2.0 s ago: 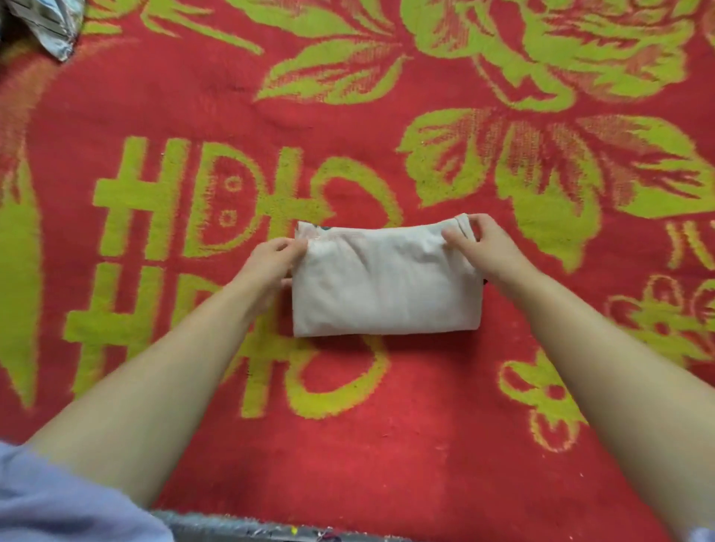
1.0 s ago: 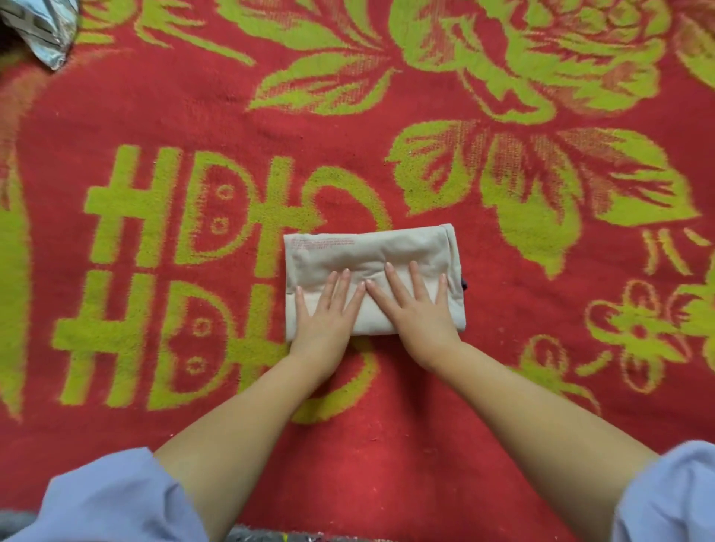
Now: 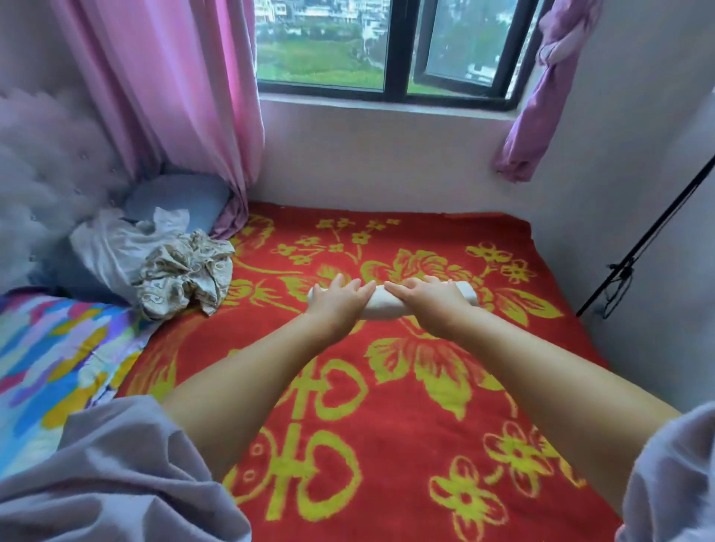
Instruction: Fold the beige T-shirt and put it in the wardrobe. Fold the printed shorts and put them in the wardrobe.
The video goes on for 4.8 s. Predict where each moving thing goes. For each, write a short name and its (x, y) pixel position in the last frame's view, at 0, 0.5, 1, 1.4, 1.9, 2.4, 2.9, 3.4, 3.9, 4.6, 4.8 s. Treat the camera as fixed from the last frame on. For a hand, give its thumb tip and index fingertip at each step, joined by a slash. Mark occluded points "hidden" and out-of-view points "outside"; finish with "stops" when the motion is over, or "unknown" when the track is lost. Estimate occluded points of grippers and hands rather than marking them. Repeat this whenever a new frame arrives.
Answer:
beige T-shirt: (387, 302) (287, 424) hidden hidden hidden hidden hidden hidden hidden hidden hidden
left hand: (345, 306)/(369, 277) (225, 478)/(252, 407) unknown
right hand: (419, 308)/(386, 279) (332, 420)/(268, 403) unknown

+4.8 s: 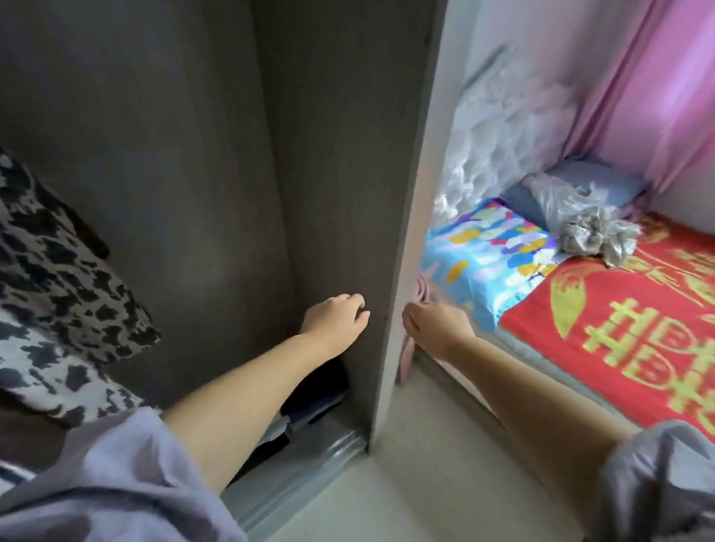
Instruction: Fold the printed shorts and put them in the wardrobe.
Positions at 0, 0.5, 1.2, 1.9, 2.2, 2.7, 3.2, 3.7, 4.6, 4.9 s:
beige letter-printed garment: (600, 236) (600, 236) (600, 236) (600, 236) (600, 236) (589, 240) (589, 260) (627, 264) outside outside
left hand: (366, 306)/(361, 302) (658, 347)/(633, 334) (667, 263)/(648, 262) (626, 265)/(616, 267) (583, 270)/(581, 268) (566, 251)/(567, 248) (580, 275)/(577, 281) (664, 228)/(655, 226) outside outside
right hand: (402, 309)/(410, 314) outside outside (672, 282)/(673, 291) (608, 288)/(608, 286) (591, 295)/(593, 289) (590, 292)/(596, 286) (645, 234)/(648, 231) outside outside

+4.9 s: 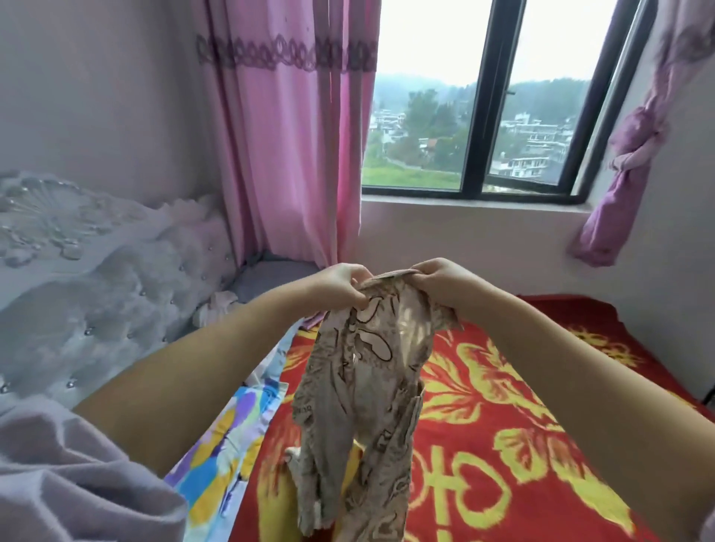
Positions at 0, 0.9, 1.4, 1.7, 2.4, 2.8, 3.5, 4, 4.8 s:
beige letter-printed garment: (366, 391) (383, 403) (411, 402) (446, 390) (466, 359) (453, 397) (488, 387) (465, 362) (482, 338)
left hand: (367, 306)/(376, 293) (378, 293)/(351, 300) (391, 279)/(377, 284) (422, 271)/(434, 276) (440, 233)/(427, 240) (471, 252)/(476, 265) (498, 279)/(503, 271) (517, 241)/(518, 235) (487, 223)/(499, 214)
right hand: (405, 278)/(399, 294) (452, 271)/(448, 279) (536, 294)/(516, 306) (532, 281)/(518, 288) (548, 242)/(547, 245) (504, 239)/(504, 254) (529, 290)/(495, 273) (505, 359)/(506, 325) (563, 331)/(569, 320)

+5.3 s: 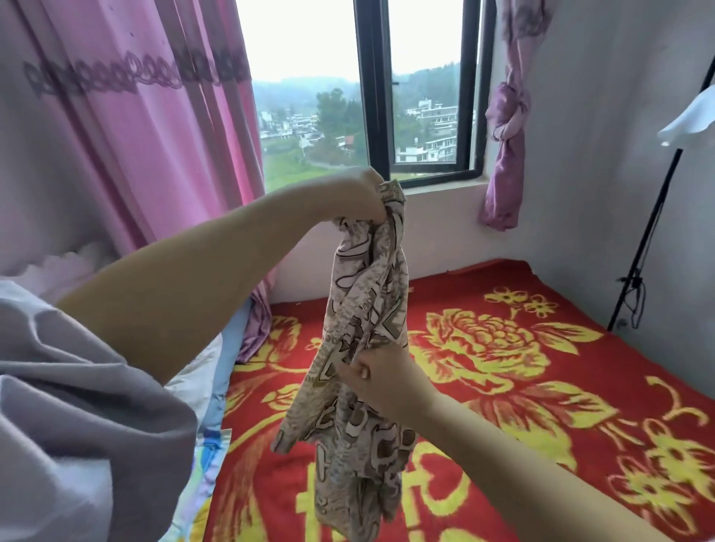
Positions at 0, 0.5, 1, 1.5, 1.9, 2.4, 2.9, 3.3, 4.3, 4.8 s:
beige letter-printed garment: (360, 346) (359, 366) (492, 313) (445, 404) outside (401, 540) (407, 540) outside outside (420, 540)
left hand: (371, 216)/(374, 212) (324, 234)/(331, 227) (425, 188)/(432, 187) (335, 385)/(346, 383) outside outside outside outside outside/(450, 537) outside
right hand: (336, 358)/(369, 383) (418, 363)/(430, 375) (574, 228)/(588, 232) (501, 458)/(484, 437) outside outside outside outside (506, 464)/(499, 456) (531, 452)/(534, 453)

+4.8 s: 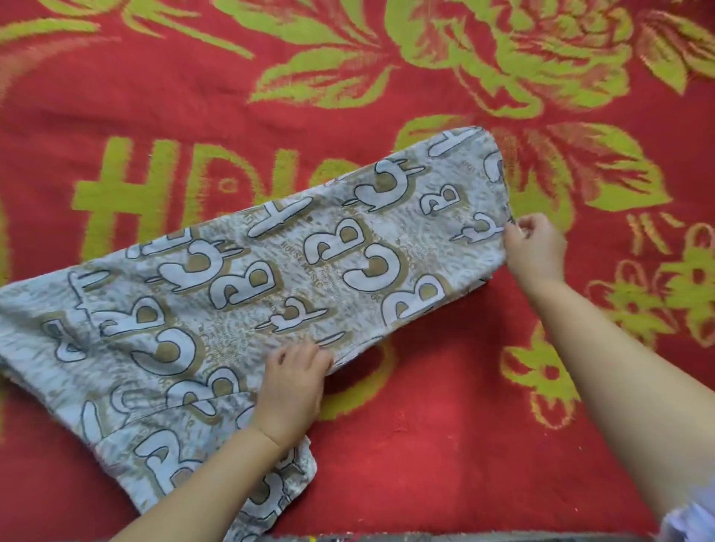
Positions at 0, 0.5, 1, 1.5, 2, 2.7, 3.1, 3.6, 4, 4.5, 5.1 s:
beige letter-printed garment: (274, 296) (259, 308) (237, 306) (223, 285) (243, 279) (329, 261) (335, 258) (336, 302) (318, 344) (342, 326) (341, 322)
left hand: (315, 372)/(326, 364) (175, 485)/(218, 418) (151, 516)/(178, 449) (94, 393)/(88, 416) (22, 302)/(22, 295) (209, 245)/(199, 215) (205, 264)/(202, 252) (152, 364)/(239, 340) (233, 318)/(239, 325) (293, 263)/(283, 278) (233, 353)/(299, 334)
right hand: (510, 227)/(513, 229) (315, 395)/(319, 394) (251, 458)/(252, 460) (140, 400)/(158, 344) (147, 421)/(121, 364) (282, 357)/(326, 348) (252, 367)/(258, 312) (269, 462)/(256, 391) (329, 443)/(320, 406) (403, 379)/(408, 374) (278, 459)/(315, 376)

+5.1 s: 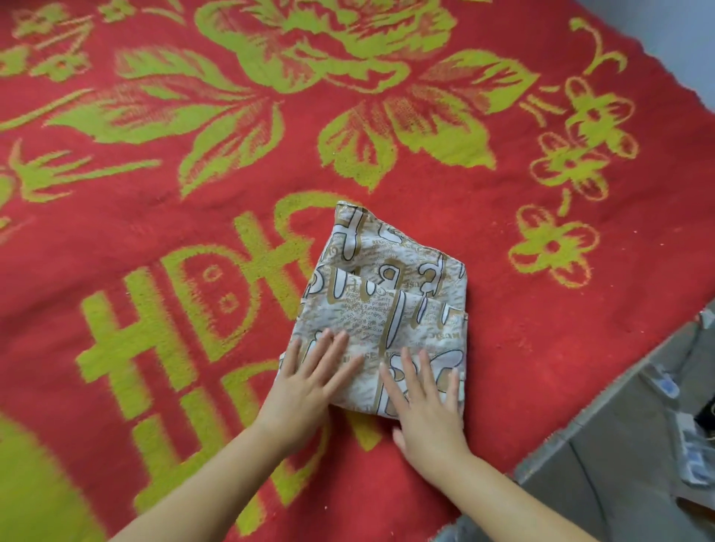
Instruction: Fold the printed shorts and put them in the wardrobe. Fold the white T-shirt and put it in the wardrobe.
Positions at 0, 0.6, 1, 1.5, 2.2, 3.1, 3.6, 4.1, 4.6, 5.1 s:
beige letter-printed garment: (378, 318) (390, 320) (398, 303) (399, 278) hidden hidden hidden hidden outside hidden
left hand: (310, 405)/(354, 350) (343, 273)/(342, 269) (354, 386)/(375, 311) (343, 298)/(382, 237) unknown
right hand: (407, 463)/(388, 376) (463, 280)/(428, 281) (393, 413)/(393, 332) (450, 294)/(404, 246) unknown

